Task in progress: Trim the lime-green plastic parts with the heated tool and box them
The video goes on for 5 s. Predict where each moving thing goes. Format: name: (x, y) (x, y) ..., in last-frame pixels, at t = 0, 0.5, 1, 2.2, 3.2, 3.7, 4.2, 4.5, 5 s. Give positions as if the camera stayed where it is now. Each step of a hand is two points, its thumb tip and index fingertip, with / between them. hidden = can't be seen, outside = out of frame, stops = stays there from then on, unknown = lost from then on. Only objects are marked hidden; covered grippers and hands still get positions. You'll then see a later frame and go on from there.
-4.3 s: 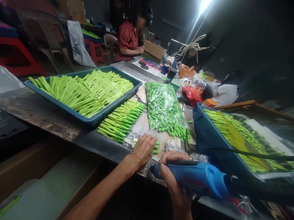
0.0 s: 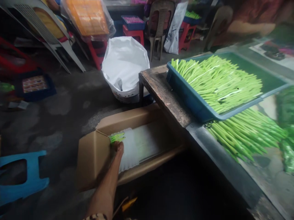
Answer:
lime-green plastic part: hidden hidden hidden hidden (284, 219) outside outside outside (291, 219)

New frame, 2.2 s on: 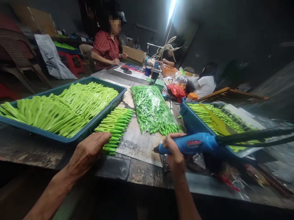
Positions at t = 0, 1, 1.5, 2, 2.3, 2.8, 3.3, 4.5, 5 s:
blue electric hand tool: (193, 144) (183, 139) (204, 152) (205, 153) (205, 155) (218, 161) (235, 169) (236, 172) (217, 172)
lime-green plastic part: hidden (134, 176) (143, 166) (144, 166) (144, 167) (143, 167) (141, 169) (138, 171) (131, 185)
left hand: (102, 142)/(112, 136) (140, 158)/(141, 165) (145, 152)/(146, 151) (147, 152)/(146, 154) (147, 153)/(146, 155) (144, 154)/(144, 155) (138, 157)/(142, 159) (146, 160)/(143, 161) (138, 172)/(138, 177)
right hand: (168, 136)/(170, 138) (159, 132)/(162, 132) (171, 139)/(176, 137) unknown

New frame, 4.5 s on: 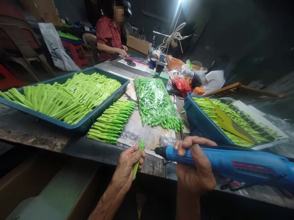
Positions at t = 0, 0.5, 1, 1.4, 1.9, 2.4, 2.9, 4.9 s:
blue electric hand tool: (239, 164) (219, 163) (197, 161) (180, 152) (161, 141) (155, 140) (149, 138) hidden
lime-green plastic part: (138, 160) (130, 172) (116, 188) (114, 185) (116, 182) (116, 181) (116, 178) (111, 186)
left hand: (146, 150)/(143, 151) (137, 161)/(138, 166) (127, 170)/(123, 178) (125, 167)/(122, 175) (125, 164)/(121, 174) (126, 165)/(121, 174) (125, 166)/(121, 172) (120, 165)/(118, 174)
right hand: (193, 145)/(195, 143) (175, 149)/(181, 145) (157, 151)/(163, 145) (140, 149)/(146, 144) (127, 144)/(133, 140) (122, 143)/(129, 141) (115, 145)/(122, 144) unknown

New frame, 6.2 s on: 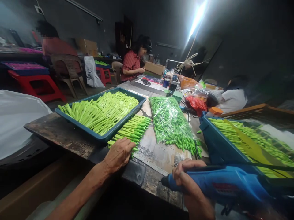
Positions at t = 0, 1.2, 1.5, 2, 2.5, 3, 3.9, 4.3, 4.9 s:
blue electric hand tool: (221, 185) (218, 162) (209, 158) (201, 148) (214, 159) (234, 173) (243, 178) (240, 180) (243, 183)
lime-green plastic part: (122, 149) (127, 128) (128, 130) (144, 180) (149, 176) (151, 174) (150, 176) (147, 184) (147, 188)
lime-green plastic part: hidden hidden (136, 128) (146, 189) (152, 181) (154, 176) (152, 177) (149, 185) (149, 188)
left hand: (129, 148)/(134, 149) (131, 130)/(138, 129) (139, 129)/(141, 126) (159, 165)/(154, 165) (160, 164)/(159, 171) (158, 161)/(160, 164) (155, 162)/(158, 166) (151, 168)/(155, 172) (150, 171)/(155, 175)
right hand: (181, 172)/(185, 168) (189, 149)/(193, 149) (185, 147)/(189, 148) (181, 138)/(185, 138) (185, 146)/(190, 144) (194, 155)/(197, 154) (200, 159)/(204, 157) (199, 161)/(203, 158) (199, 163)/(203, 160)

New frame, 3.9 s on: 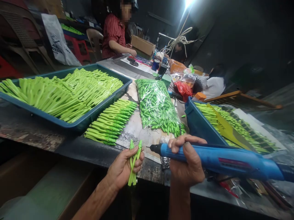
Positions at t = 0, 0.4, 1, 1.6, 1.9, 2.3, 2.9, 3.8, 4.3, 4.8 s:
blue electric hand tool: (225, 161) (223, 163) (225, 166) (226, 167) (225, 168) (226, 170) (234, 185) (238, 184) (234, 181) (239, 186)
lime-green plastic part: (133, 162) (130, 171) (129, 175) (129, 176) (128, 176) (130, 175) (129, 176) (131, 175) stops
lime-green plastic part: (135, 163) (132, 171) (131, 175) (131, 176) (130, 177) (131, 176) (131, 177) (133, 175) stops
left hand: (139, 148)/(142, 152) (135, 154)/(138, 159) (133, 158)/(137, 162) (133, 160)/(137, 163) (133, 160)/(135, 165) (136, 159)/(136, 165) (135, 158)/(135, 166) (134, 158)/(140, 161) (136, 157)/(138, 163) (136, 157)/(137, 166)
right hand: (185, 143)/(189, 142) (183, 146)/(188, 143) (184, 148)/(188, 145) (184, 150)/(189, 146) (183, 149)/(188, 146) (185, 150)/(190, 147) (193, 164)/(196, 156) (198, 164)/(201, 156) (189, 161)/(193, 154) (197, 165)/(200, 157)

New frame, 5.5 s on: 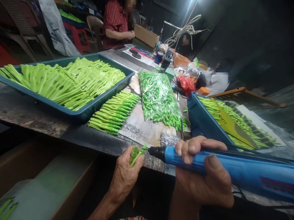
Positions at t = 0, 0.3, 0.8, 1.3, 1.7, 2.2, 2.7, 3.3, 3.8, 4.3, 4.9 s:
blue electric hand tool: (243, 172) (239, 173) (231, 170) (228, 168) (235, 171) (232, 172) (208, 168) (190, 162) (174, 150) (167, 141) (162, 137)
lime-green plastic part: (132, 157) (140, 163) (141, 164) (140, 163) (138, 163) (122, 161) (110, 178) (106, 173) (106, 168) (105, 170) (105, 171)
lime-green plastic part: (138, 156) (141, 156) (141, 156) (141, 156) (139, 155) (131, 159) (114, 179) (111, 174) (111, 172) (111, 170) (111, 169)
left hand: (142, 154)/(141, 155) (141, 160)/(142, 153) (142, 160)/(144, 151) (141, 161)/(145, 152) (139, 162)/(143, 155) (136, 157)/(133, 160) (121, 164)/(121, 166) (119, 158)/(120, 166) (119, 157)/(119, 166) (120, 155)/(117, 163) (121, 156)/(116, 163)
right hand: (211, 157)/(212, 148) (209, 159)/(209, 148) (202, 160)/(203, 148) (200, 158)/(200, 147) (212, 158)/(208, 148) (207, 159)/(206, 149) (177, 154)/(180, 145) (152, 152)/(157, 144) (137, 144)/(142, 137) (132, 140)/(136, 134) (129, 139)/(134, 134)

